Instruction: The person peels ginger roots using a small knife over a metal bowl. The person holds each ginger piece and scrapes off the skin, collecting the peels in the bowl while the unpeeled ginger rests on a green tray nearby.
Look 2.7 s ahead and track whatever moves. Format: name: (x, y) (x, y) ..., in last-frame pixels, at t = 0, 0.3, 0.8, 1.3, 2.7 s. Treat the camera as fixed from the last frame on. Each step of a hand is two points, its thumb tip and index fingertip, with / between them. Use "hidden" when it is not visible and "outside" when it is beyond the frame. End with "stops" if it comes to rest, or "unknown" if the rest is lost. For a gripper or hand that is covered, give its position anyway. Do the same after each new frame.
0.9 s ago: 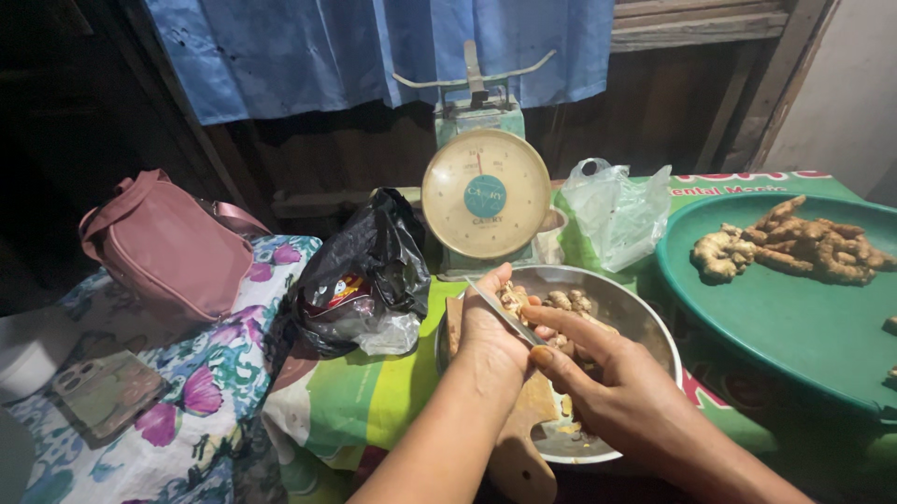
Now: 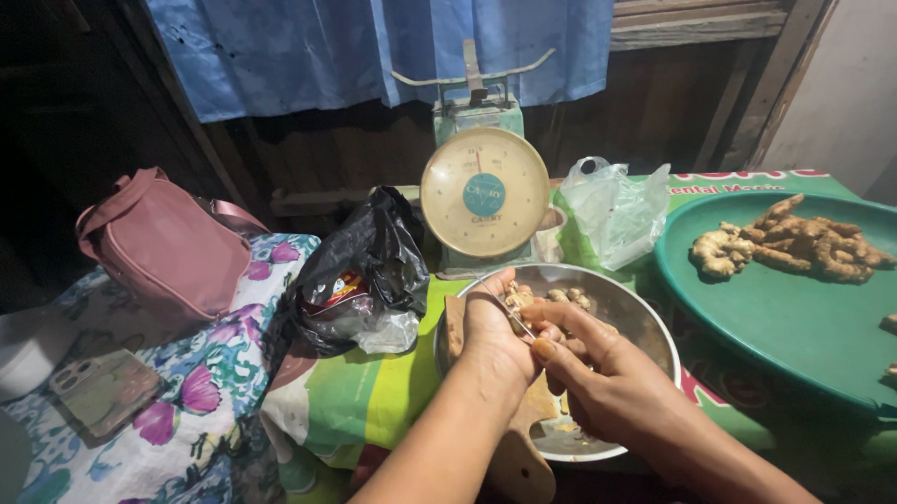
small knife: (520, 322) (524, 318) (548, 334) (514, 330) (515, 316)
left hand: (506, 268)/(521, 285) (506, 276)/(527, 288) (501, 283)/(526, 288) (494, 281)/(522, 288) (508, 288)/(535, 289)
right hand: (529, 344)/(519, 321) (544, 335)/(525, 323) (563, 322)/(557, 338) (535, 365)/(527, 330) (537, 347)/(528, 324)

